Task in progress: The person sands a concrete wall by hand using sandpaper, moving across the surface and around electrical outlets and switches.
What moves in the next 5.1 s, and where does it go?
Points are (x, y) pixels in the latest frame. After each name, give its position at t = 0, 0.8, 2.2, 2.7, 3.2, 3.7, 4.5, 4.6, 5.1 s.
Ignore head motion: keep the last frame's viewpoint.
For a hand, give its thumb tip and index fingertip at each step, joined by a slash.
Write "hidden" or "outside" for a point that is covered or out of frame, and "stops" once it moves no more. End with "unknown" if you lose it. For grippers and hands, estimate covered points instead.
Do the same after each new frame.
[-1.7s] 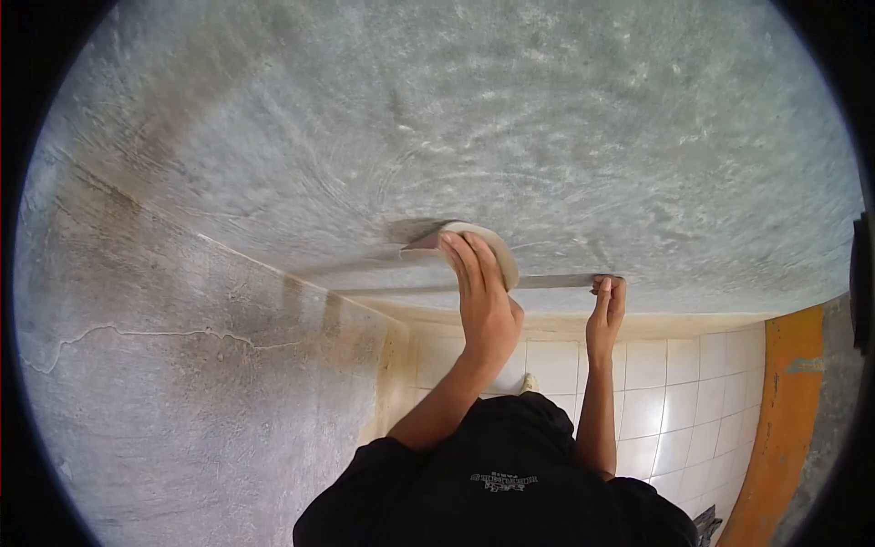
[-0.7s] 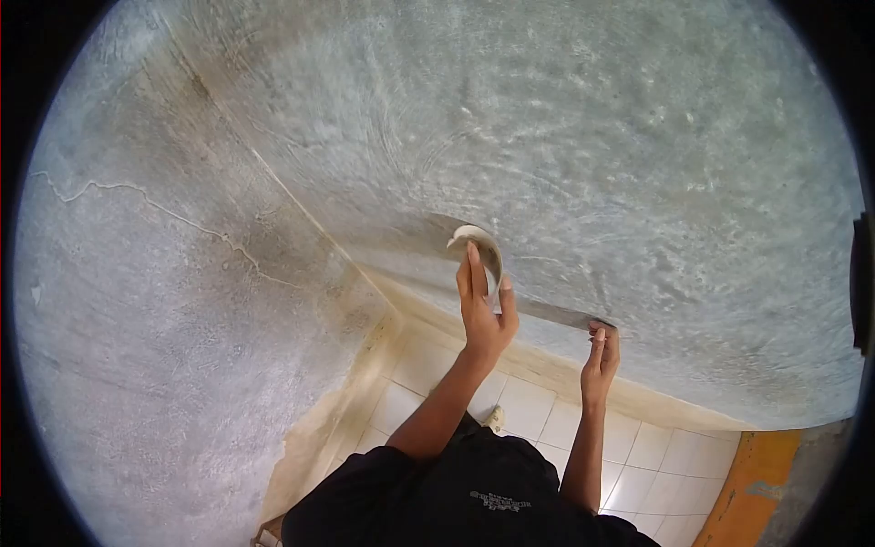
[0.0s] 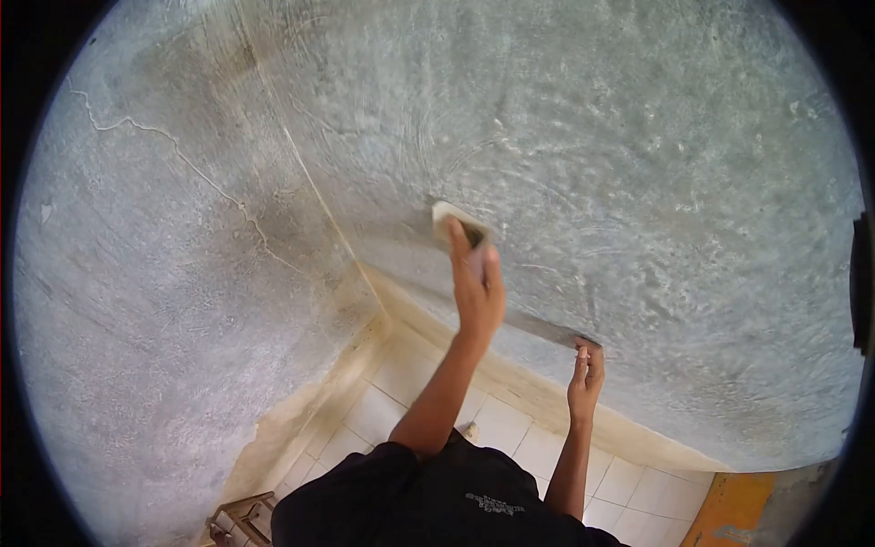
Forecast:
folded sheet of sandpaper: (466, 232) (438, 192) (469, 227) (465, 249) (441, 241) (421, 221) (422, 175) (437, 188) (468, 225)
left hand: (494, 253)/(462, 226) (473, 224)/(453, 189) (497, 264)/(476, 232) (493, 276)/(473, 249) (474, 258)/(450, 237) (463, 234)/(437, 213) (460, 199)/(426, 172) (476, 216)/(441, 184) (490, 254)/(463, 221)

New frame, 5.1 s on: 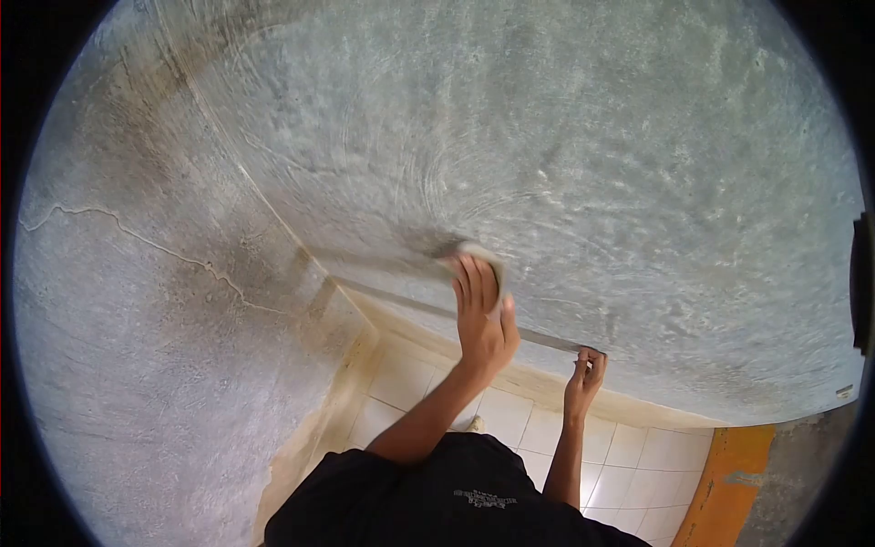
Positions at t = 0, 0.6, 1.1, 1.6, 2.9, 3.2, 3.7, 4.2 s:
folded sheet of sandpaper: (481, 265) (459, 263) (442, 255) (388, 208) (602, 49) (563, 212) (684, 335) (707, 313)
left hand: (512, 298)/(474, 260) (472, 293)/(455, 254) (448, 286)/(450, 253) (411, 246)/(403, 212) (346, 267)/(349, 248) (380, 299)/(389, 292) (409, 302)/(419, 294) (447, 299)/(452, 287)
right hand: (585, 354)/(582, 354) (573, 350)/(572, 348) (451, 372)/(474, 340) (419, 348)/(423, 318) (586, 126)/(556, 23) (545, 259)/(552, 194) (633, 323)/(674, 309) (651, 322)/(695, 301)

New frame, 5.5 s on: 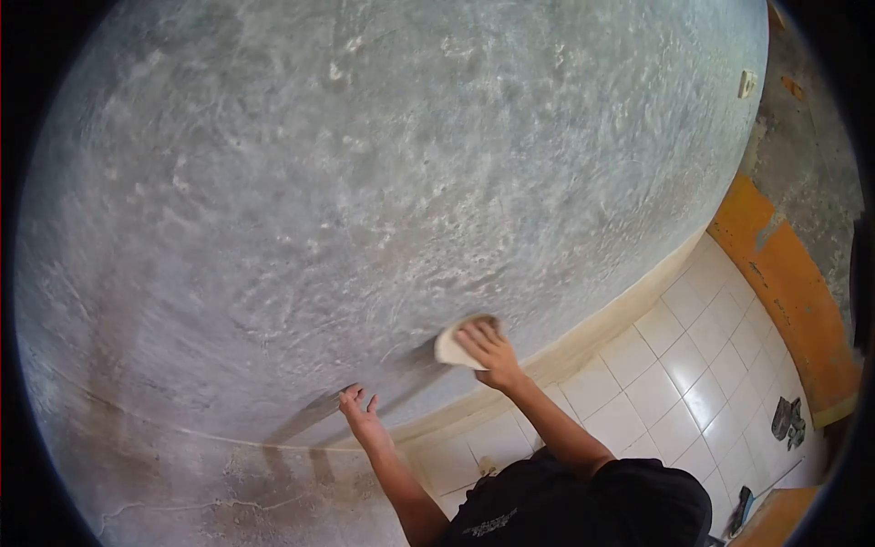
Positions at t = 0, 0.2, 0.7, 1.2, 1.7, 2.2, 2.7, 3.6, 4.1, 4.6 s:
folded sheet of sandpaper: (465, 342) (573, 270) (558, 294) (492, 330) (414, 368) (367, 394) (328, 400) (411, 350) (397, 394) (374, 400)
left hand: (341, 399)/(353, 386) (338, 397)/(353, 389) (335, 398)/(352, 391) (330, 401)/(345, 392) (286, 426)/(294, 415) (269, 426)/(277, 416) (264, 426)/(276, 417) (268, 415)/(287, 400) stops
right hand: (476, 359)/(458, 330) (545, 284)/(563, 255) (525, 313)/(543, 287) (472, 359)/(476, 329) (424, 383)/(405, 354) (389, 416)/(355, 387) (356, 416)/(313, 394) (409, 369)/(392, 345) (416, 404)/(388, 386) (396, 413)/(363, 396)

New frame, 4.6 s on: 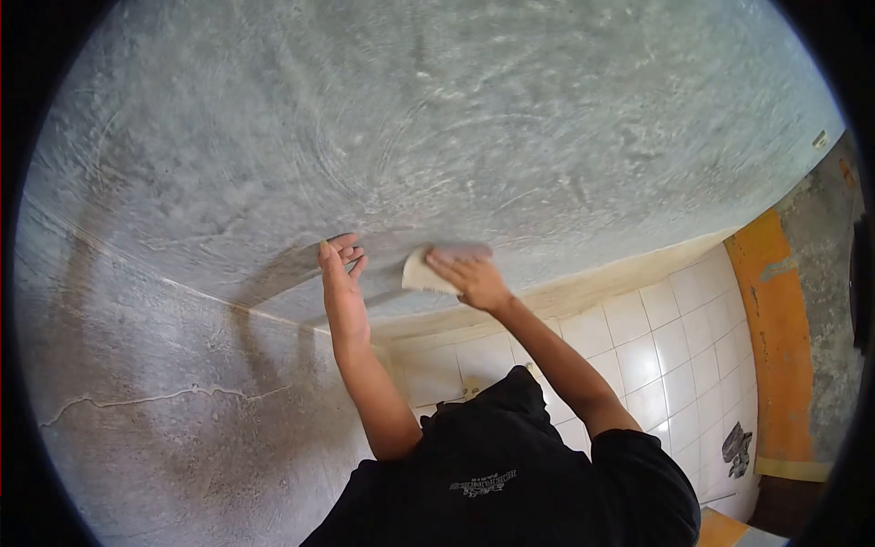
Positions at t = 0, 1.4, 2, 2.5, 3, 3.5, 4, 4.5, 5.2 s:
folded sheet of sandpaper: (439, 268) (581, 249) (652, 214) (670, 207) (760, 119) (807, 122) hidden hidden hidden
left hand: (322, 248)/(349, 236) (360, 254)/(363, 246) (515, 229)/(515, 221) (585, 220)/(581, 214) (568, 211)/(570, 208) (561, 206)/(556, 204) (561, 209)/(558, 203) (567, 210)/(564, 206) (637, 193)/(634, 190)
right hand: (458, 290)/(430, 258) (571, 264)/(581, 235) (644, 228)/(655, 200) (666, 225)/(675, 193) (755, 144)/(760, 122) (802, 124)/(793, 110) unknown

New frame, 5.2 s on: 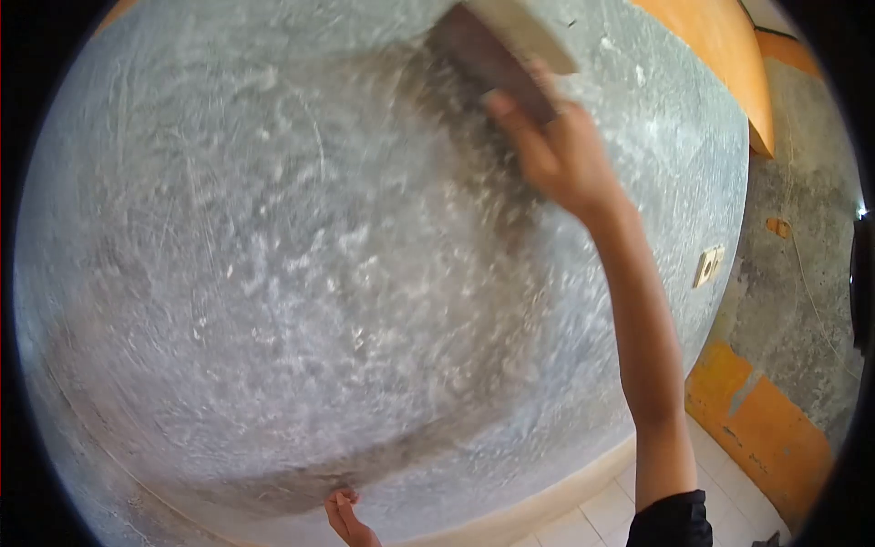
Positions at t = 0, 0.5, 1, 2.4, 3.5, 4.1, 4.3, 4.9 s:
folded sheet of sandpaper: (500, 53) outside outside (663, 45) (653, 104) (663, 81) (666, 64) (663, 85)
left hand: (335, 498)/(347, 493) (359, 492)/(373, 493) (391, 499)/(397, 491) (431, 484)/(437, 480) (430, 486)/(436, 479) (425, 485)/(432, 478) (434, 483)/(448, 482) (512, 494)/(512, 487)
right hand: (498, 97)/(501, 57) (517, 31)/outside outside (647, 26)/(642, 5) (656, 127)/(647, 130) (668, 95)/(657, 89) (660, 67)/(649, 48) (675, 113)/(653, 111)

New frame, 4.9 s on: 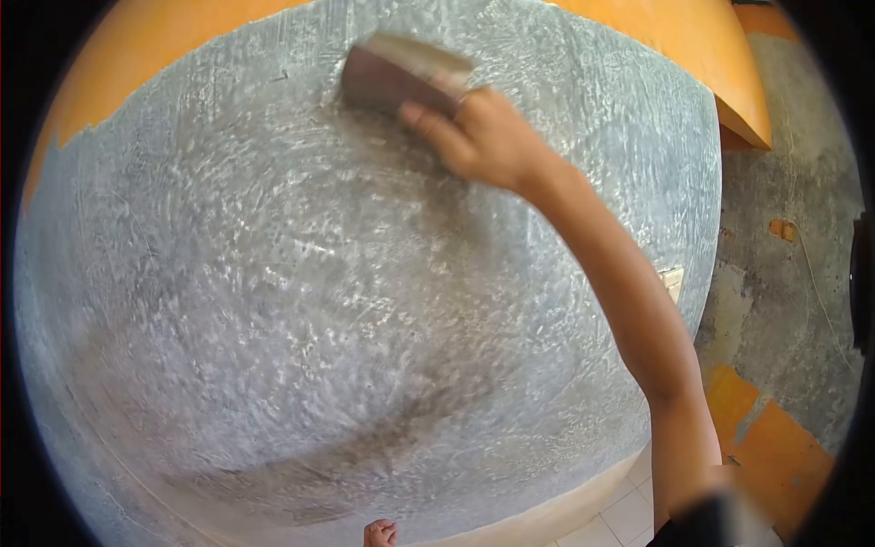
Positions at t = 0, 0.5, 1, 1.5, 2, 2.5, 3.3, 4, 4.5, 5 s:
folded sheet of sandpaper: (403, 78) (420, 65) (513, 36) (463, 275) (400, 150) (509, 296) (532, 344) (542, 194) (642, 114) (541, 120)
left hand: (377, 527)/(385, 521) (374, 509)/(381, 499) (359, 497)/(366, 487) (353, 496)/(369, 491) (363, 501)/(367, 493) (362, 493)/(375, 492) (371, 492)/(378, 492) (374, 492)/(370, 491) (386, 487)/(382, 486) (380, 482)/(384, 498)
right hand: (412, 110)/(423, 115) (430, 101)/(426, 94) (501, 54)/(515, 45) (483, 305)/(465, 275) (411, 194)/(390, 152) (508, 335)/(501, 300) (520, 374)/(524, 347) (540, 237)/(538, 191) (632, 128)/(644, 105) (540, 162)/(526, 118)

